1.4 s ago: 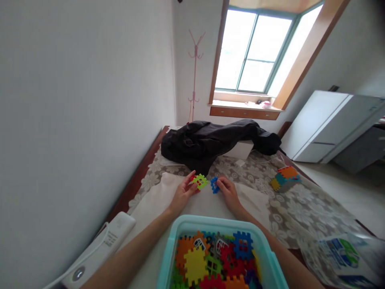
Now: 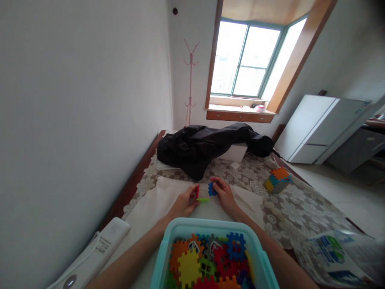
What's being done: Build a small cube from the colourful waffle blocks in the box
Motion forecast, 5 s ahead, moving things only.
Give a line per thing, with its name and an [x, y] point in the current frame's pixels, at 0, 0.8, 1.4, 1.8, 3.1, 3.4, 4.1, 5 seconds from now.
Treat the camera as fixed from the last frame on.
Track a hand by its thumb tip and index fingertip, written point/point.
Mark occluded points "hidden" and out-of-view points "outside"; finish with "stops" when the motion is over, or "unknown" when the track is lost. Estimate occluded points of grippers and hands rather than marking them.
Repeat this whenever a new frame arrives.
blue waffle block: [212, 189] [211, 193] [207, 195] [207, 196] [203, 200] stops
left hand: [198, 204]/[201, 186] [199, 204]/[206, 190] [197, 196]/[202, 196] [196, 196]/[202, 196] unknown
right hand: [212, 183]/[210, 180] [211, 197]/[208, 193] [206, 195]/[206, 192] [206, 197]/[205, 194] [204, 200]/[202, 197] stops

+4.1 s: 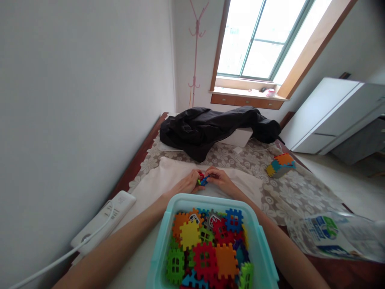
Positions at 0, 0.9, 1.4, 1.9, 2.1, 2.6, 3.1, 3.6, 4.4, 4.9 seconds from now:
blue waffle window block: [234, 220] [234, 220] [234, 220] [234, 220] [234, 220] [234, 220] [237, 210] [241, 198] [218, 170] [216, 178]
left hand: [202, 186]/[201, 181] [202, 187]/[204, 178] [203, 188]/[205, 176] [202, 190]/[206, 178] [202, 190]/[207, 177] [204, 185]/[207, 176] [205, 187]/[208, 176] [206, 188]/[208, 176] [205, 188]/[205, 173] [204, 187]/[206, 170]
right hand: [205, 180]/[204, 178] [205, 178]/[205, 178] [205, 180]/[205, 179] [204, 179]/[203, 179] [204, 180]/[202, 180] [210, 177]/[208, 178] [238, 231]/[230, 224] [237, 188]/[233, 187] [218, 174]/[218, 171] [218, 176]/[215, 173]

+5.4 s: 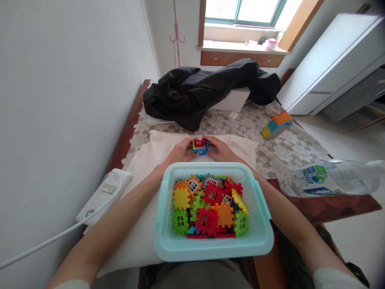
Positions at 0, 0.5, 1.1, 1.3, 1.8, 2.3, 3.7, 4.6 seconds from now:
right hand: [206, 154]/[201, 137] [205, 155]/[201, 140] [206, 155]/[201, 141] [207, 154]/[201, 139] [207, 155]/[200, 139] [205, 154]/[200, 138] [210, 154]/[204, 142] [212, 148]/[207, 138]

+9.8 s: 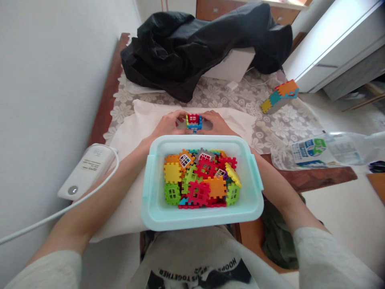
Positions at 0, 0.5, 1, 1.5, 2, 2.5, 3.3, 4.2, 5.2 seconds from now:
left hand: [191, 132]/[189, 117] [193, 134]/[191, 120] [192, 134]/[192, 121] [192, 130]/[189, 115] [192, 129]/[189, 127] [191, 129]/[189, 125] [191, 129]/[189, 126] [192, 131]/[190, 129] [191, 131]/[185, 129]
right hand: [194, 131]/[194, 120] [194, 133]/[194, 123] [195, 133]/[197, 122] [197, 127]/[199, 116] [196, 127]/[200, 126] [194, 126]/[199, 124] [197, 127]/[200, 129] unknown

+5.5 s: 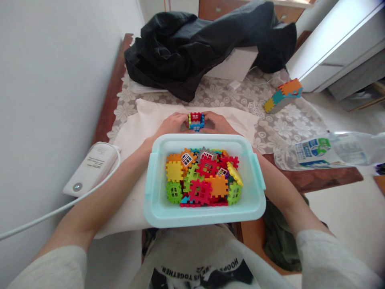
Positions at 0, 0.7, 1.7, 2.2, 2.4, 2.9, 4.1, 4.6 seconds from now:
red waffle window block: [200, 192] [200, 192] [200, 192] [200, 192] [200, 192] [200, 192] [206, 111] [202, 115]
left hand: [191, 131]/[187, 128] [192, 131]/[187, 128] [196, 129]/[189, 128] [196, 129]/[188, 127] [196, 129]/[188, 127] [195, 129]/[187, 125] [201, 133]/[197, 120] [197, 133]/[194, 116]
right hand: [201, 130]/[200, 124] [201, 130]/[200, 126] [197, 128]/[199, 124] [200, 129]/[207, 126] [200, 129]/[207, 127] [208, 118]/[209, 119] [205, 108]/[207, 93] [201, 110]/[204, 109]

